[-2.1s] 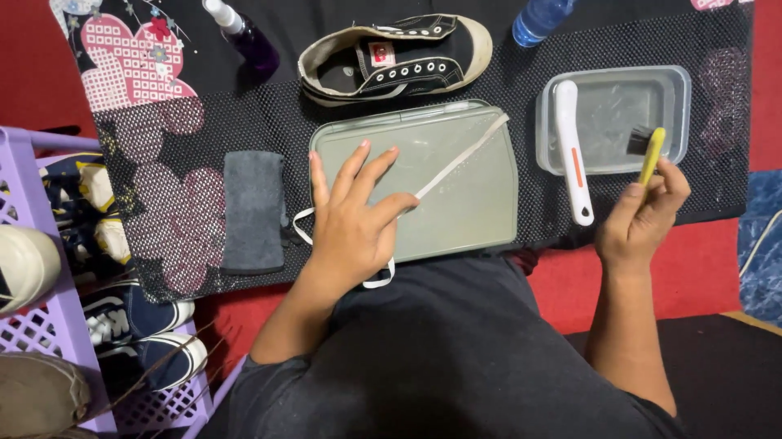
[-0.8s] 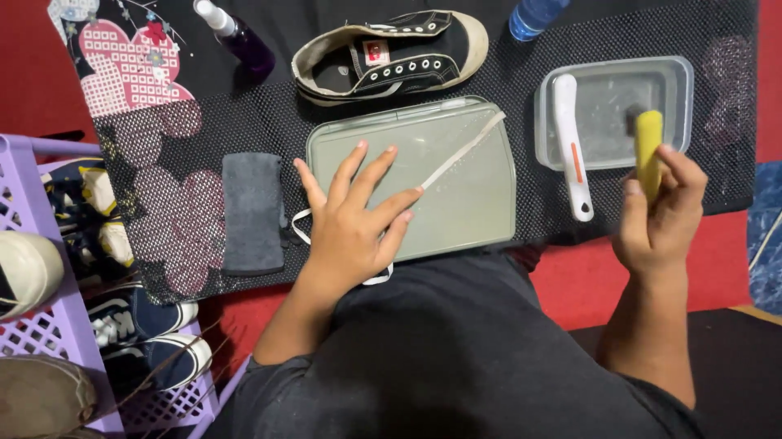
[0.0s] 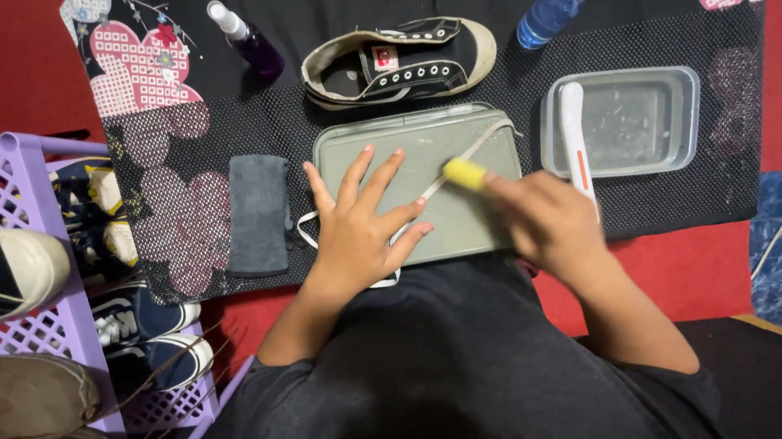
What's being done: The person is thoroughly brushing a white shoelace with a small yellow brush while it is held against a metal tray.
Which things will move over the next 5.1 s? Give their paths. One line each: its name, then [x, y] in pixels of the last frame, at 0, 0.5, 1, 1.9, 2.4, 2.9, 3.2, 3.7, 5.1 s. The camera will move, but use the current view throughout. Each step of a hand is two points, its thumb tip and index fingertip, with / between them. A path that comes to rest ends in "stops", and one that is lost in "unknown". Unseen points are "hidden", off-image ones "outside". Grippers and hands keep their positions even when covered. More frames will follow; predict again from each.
small yellow brush: [474, 178] [461, 185] [518, 129] [450, 198] [487, 159] [512, 137] [514, 132] [529, 125] [534, 128]
white shoelace: [428, 194] [428, 194] [429, 192] [418, 200] [421, 199] [419, 203] stops
left hand: [432, 225]/[424, 211] [431, 222]/[426, 211] [431, 221]/[422, 210] [429, 218]/[418, 216] [427, 218]/[413, 222] [426, 217]/[408, 221] [424, 217]/[406, 223] [425, 218]/[404, 229] [432, 230]/[395, 228]
right hand: [514, 208]/[491, 182] [500, 211]/[478, 189] [541, 152]/[534, 134] [483, 218]/[464, 201] [514, 184]/[501, 167] [541, 173]/[523, 150] [545, 163]/[525, 147] [552, 150]/[544, 132] [555, 155]/[552, 137]

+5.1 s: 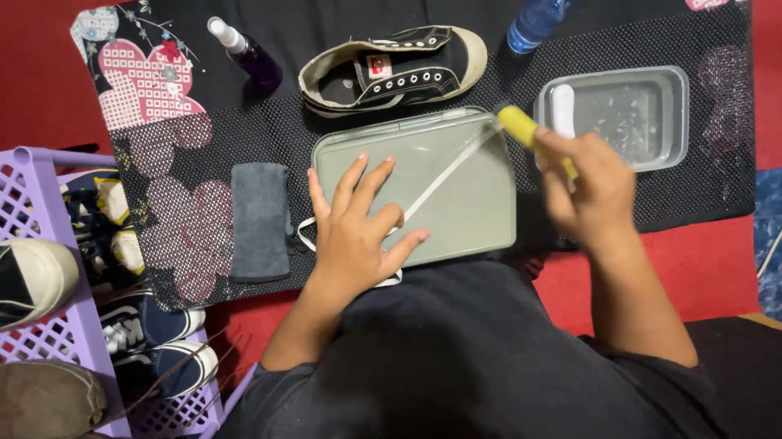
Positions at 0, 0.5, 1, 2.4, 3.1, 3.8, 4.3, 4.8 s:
small yellow brush: [525, 130] [482, 166] [440, 208] [500, 136] [493, 142] [487, 151] [504, 139] [448, 199]
white shoelace: [413, 209] [418, 206] [424, 192] [414, 206] stops
right hand: [547, 156]/[543, 138] [528, 207]/[499, 173] [472, 219]/[452, 208] [535, 172]/[513, 146] [521, 173]/[506, 148] [519, 181]/[502, 154] [539, 171]/[519, 146] [485, 220]/[461, 208]

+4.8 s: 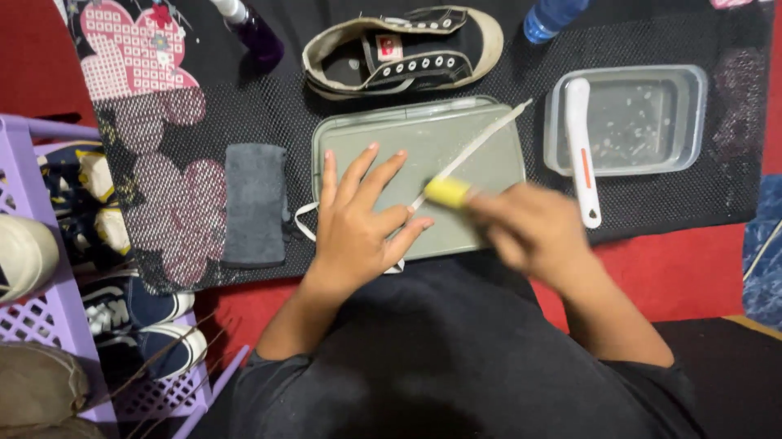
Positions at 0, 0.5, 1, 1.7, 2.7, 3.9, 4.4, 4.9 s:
small yellow brush: [456, 195] [453, 187] [513, 131] [508, 139] [461, 187] [468, 175] [497, 140] [519, 127]
right hand: [493, 219]/[469, 205] [489, 214]/[467, 191] [547, 168]/[528, 142] [535, 174]/[518, 145] [496, 212]/[479, 195] [502, 195]/[477, 181] [539, 170]/[511, 146] [548, 148]/[535, 132]

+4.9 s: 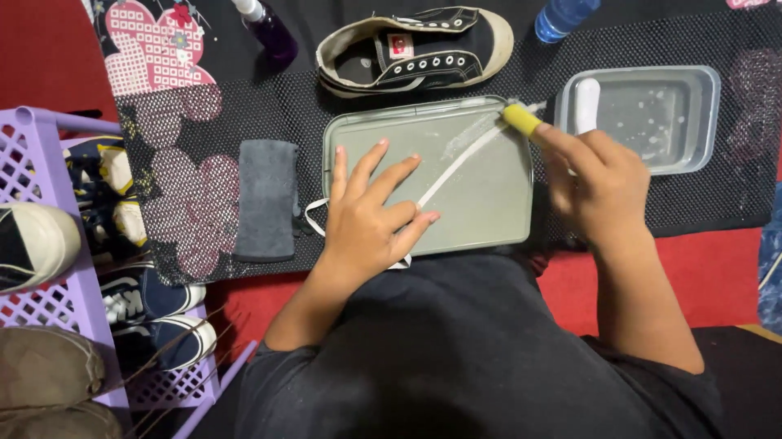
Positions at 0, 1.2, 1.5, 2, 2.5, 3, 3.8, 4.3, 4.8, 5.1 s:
small yellow brush: [527, 123] [499, 145] [508, 143] [536, 126] [498, 154] [470, 182] [474, 169] [531, 126] [540, 125] [503, 139]
left hand: [438, 212]/[408, 223] [440, 215]/[427, 202] [439, 214]/[426, 203] [438, 216]/[426, 209] [439, 217]/[422, 208] [440, 218]/[419, 212] [438, 220]/[408, 221] [438, 218]/[407, 221] [438, 231]/[403, 227] [435, 226]/[407, 219]
right hand: [555, 145]/[542, 129] [531, 184]/[516, 157] [541, 176]/[523, 151] [557, 150]/[549, 129] [526, 181]/[512, 165] [509, 195]/[495, 179] [509, 193]/[489, 177] [555, 159]/[542, 138] [556, 150]/[555, 133] [529, 176]/[512, 155]

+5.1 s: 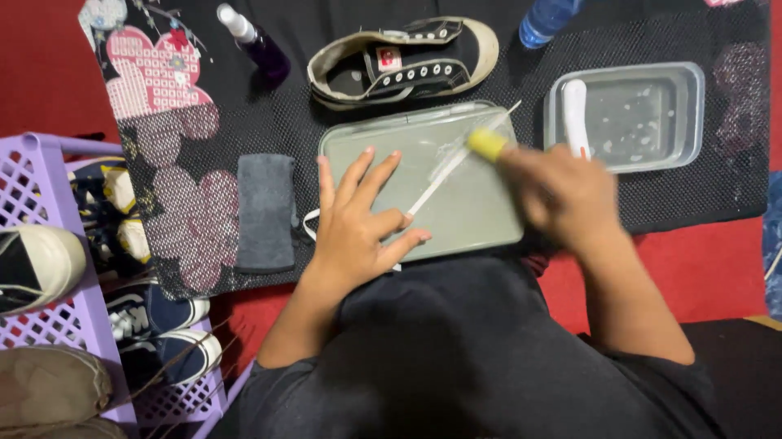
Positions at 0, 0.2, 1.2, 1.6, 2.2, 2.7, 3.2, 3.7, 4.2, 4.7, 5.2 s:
small yellow brush: [492, 148] [483, 159] [444, 203] [457, 191] [492, 153] [522, 129] [487, 162] [449, 199] [470, 175] [505, 137] [509, 130]
right hand: [520, 182]/[501, 163] [513, 192]/[496, 168] [481, 222]/[457, 204] [491, 215]/[472, 199] [523, 182]/[506, 161] [542, 152]/[533, 133] [517, 189]/[501, 176] [485, 222]/[462, 204] [503, 200]/[483, 178] [537, 165]/[520, 145] [544, 164]/[526, 140]

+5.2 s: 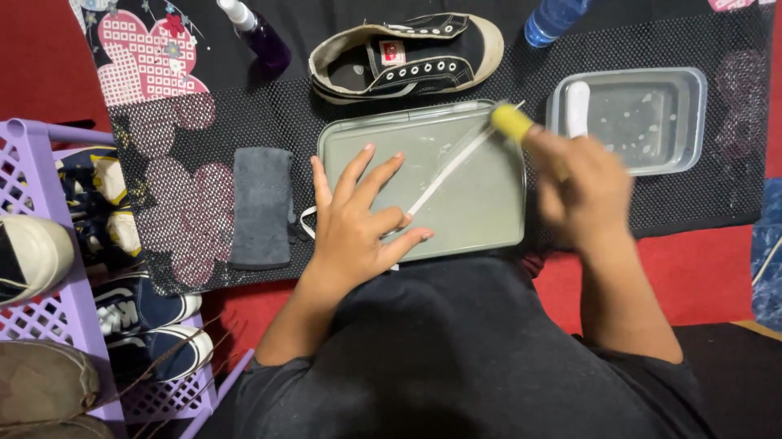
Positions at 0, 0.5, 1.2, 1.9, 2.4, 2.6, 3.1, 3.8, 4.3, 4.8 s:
small yellow brush: [517, 126] [457, 195] [494, 151] [525, 124] [480, 159] [475, 156] [510, 130] [502, 141] [502, 137] [452, 194]
right hand: [551, 162]/[533, 137] [493, 217]/[473, 200] [526, 187]/[511, 164] [549, 153]/[536, 132] [514, 186]/[495, 172] [508, 182]/[488, 165] [537, 157]/[523, 137] [533, 177]/[516, 153] [535, 167]/[515, 144] [485, 204]/[460, 192]

